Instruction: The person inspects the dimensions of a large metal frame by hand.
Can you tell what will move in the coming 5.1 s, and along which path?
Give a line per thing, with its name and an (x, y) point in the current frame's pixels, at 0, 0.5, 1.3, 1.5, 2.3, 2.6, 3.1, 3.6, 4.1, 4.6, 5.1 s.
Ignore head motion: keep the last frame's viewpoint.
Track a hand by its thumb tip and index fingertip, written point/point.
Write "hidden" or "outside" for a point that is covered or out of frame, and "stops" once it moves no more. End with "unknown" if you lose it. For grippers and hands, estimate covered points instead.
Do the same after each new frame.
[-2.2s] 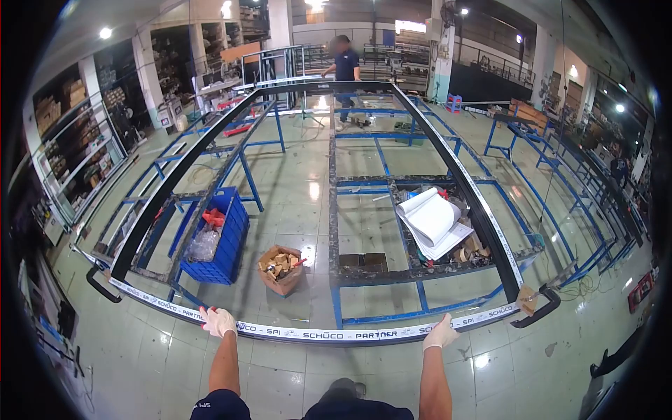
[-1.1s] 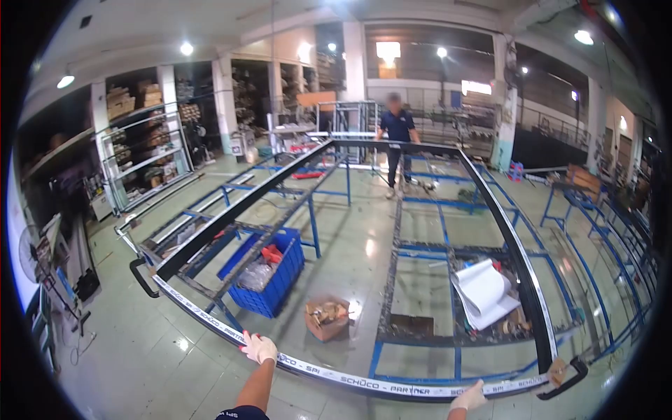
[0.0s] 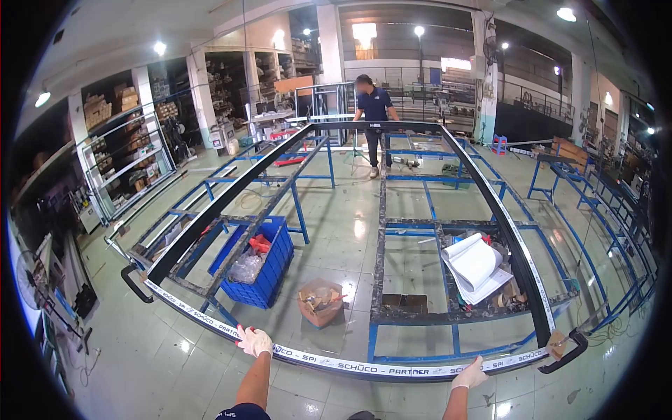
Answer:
large black metal frame with white tape and corner clamps: (362, 236) (364, 238) (427, 246) (428, 247) (431, 248) (378, 241) (361, 244) (352, 242) (341, 242) (338, 240) (361, 235)
left hand: (255, 334)/(255, 332) (255, 333)/(254, 331) (269, 321)/(263, 318) unknown

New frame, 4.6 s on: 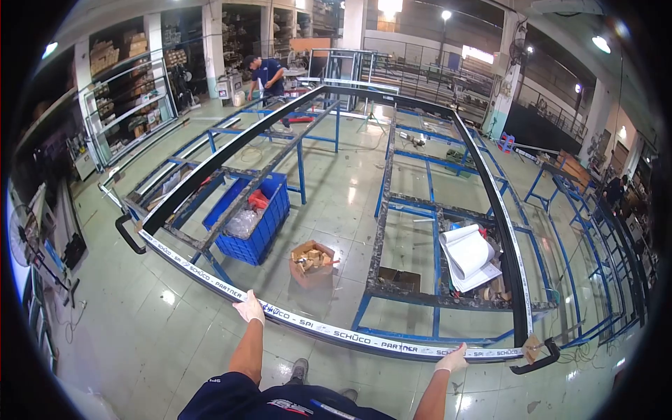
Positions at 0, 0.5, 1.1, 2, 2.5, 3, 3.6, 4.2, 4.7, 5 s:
large black metal frame with white tape and corner clamps: (350, 208) (373, 206) (384, 209) (383, 209) (382, 208) (385, 208) (383, 209) (381, 208) stops

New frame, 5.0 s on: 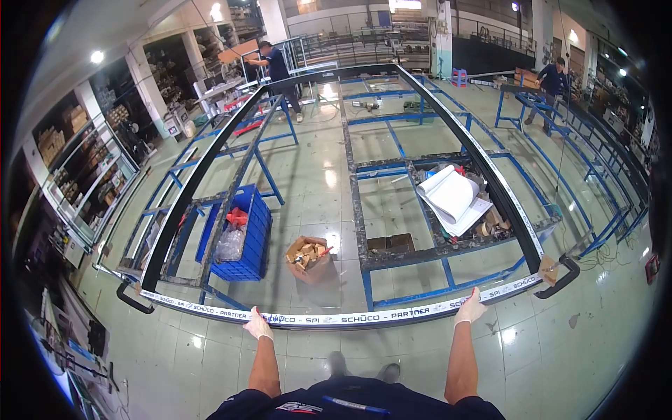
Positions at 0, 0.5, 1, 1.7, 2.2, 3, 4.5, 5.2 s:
large black metal frame with white tape and corner clamps: (338, 186) (336, 185) (339, 183) (338, 185) (337, 186) (287, 236) (286, 244) (280, 246)
left hand: (253, 306)/(247, 318) (253, 306)/(247, 319) (254, 306)/(248, 319) (253, 305)/(248, 319) (253, 305)/(247, 317) (145, 248)/(138, 259) (243, 313)/(254, 320) (249, 318)/(264, 313)
right hand: (478, 288)/(483, 298) (478, 288)/(485, 295) (478, 287)/(483, 296) (479, 287)/(484, 296) (478, 288)/(484, 296) (475, 285)/(472, 293) (475, 297)/(468, 287) (473, 303)/(460, 294)

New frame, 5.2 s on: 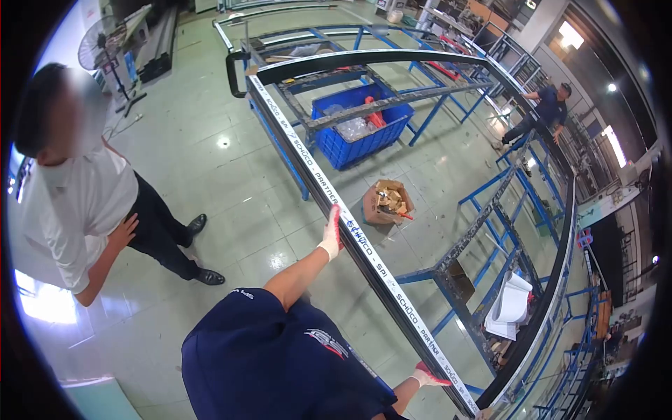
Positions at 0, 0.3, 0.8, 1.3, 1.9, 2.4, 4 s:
large black metal frame with white tape and corner clamps: (425, 194) (439, 173) (474, 163) (470, 167) (473, 159) (428, 106) (258, 6)
left hand: (334, 206)/(345, 215) (305, 192)/(329, 194) (297, 164)/(315, 175) (280, 150)/(298, 160) (280, 140)/(293, 150) (265, 113)/(276, 116) (203, 35)/(212, 35)
right hand: (453, 381)/(452, 365) (438, 366)/(438, 345) (418, 366)/(419, 343) (415, 360)/(414, 337) (418, 359)/(416, 341) (419, 345)/(409, 323) (210, 76)/(213, 75)

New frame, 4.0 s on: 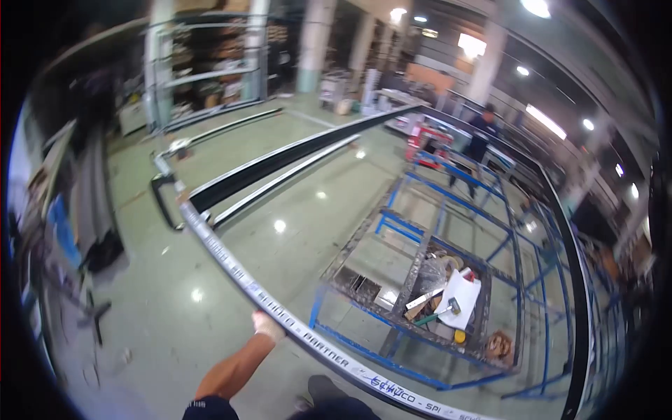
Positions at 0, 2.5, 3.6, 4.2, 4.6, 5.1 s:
large black metal frame with white tape and corner clamps: (410, 247) (219, 145) (242, 123) (252, 124) (249, 125) (247, 124)
left hand: (255, 304)/(274, 297) (149, 202)/(155, 201) (165, 162)/(168, 161) (163, 157)/(167, 158) (158, 165)/(162, 164) (161, 165)/(164, 169)
right hand: outside (260, 243)/(259, 242) (246, 207)/(242, 204) (258, 198)/(250, 193) (263, 194)/(256, 192) (276, 197)/(269, 194)

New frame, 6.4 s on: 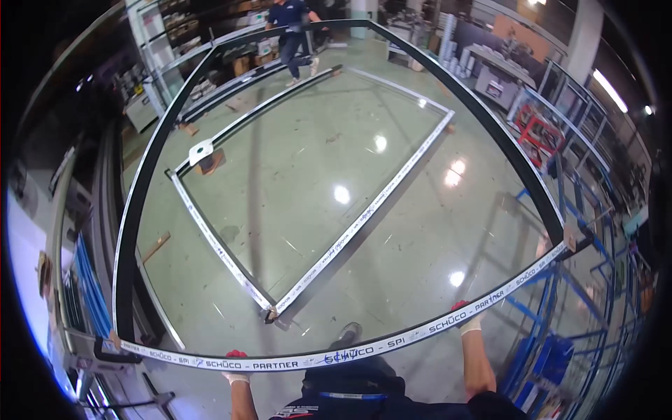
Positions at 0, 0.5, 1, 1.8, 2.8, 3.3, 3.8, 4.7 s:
large black metal frame with white tape and corner clamps: (320, 178) (393, 144) (393, 121) (388, 117) (385, 149) (391, 157) (392, 171) (407, 168)
left hand: (221, 355)/(228, 352) (329, 336)/(333, 339) (402, 304)/(405, 299) (449, 230)/(452, 224) (433, 234)/(434, 230) (434, 240)/(435, 237) (435, 244)/(435, 240) (434, 250)/(433, 245)
right hand: (485, 300)/(470, 304) (515, 234)/(506, 236) (514, 184)/(507, 186) (482, 161)/(480, 162) (470, 173)/(470, 173) (470, 180)/(468, 180) (471, 184)/(467, 185) (470, 187)/(467, 187)

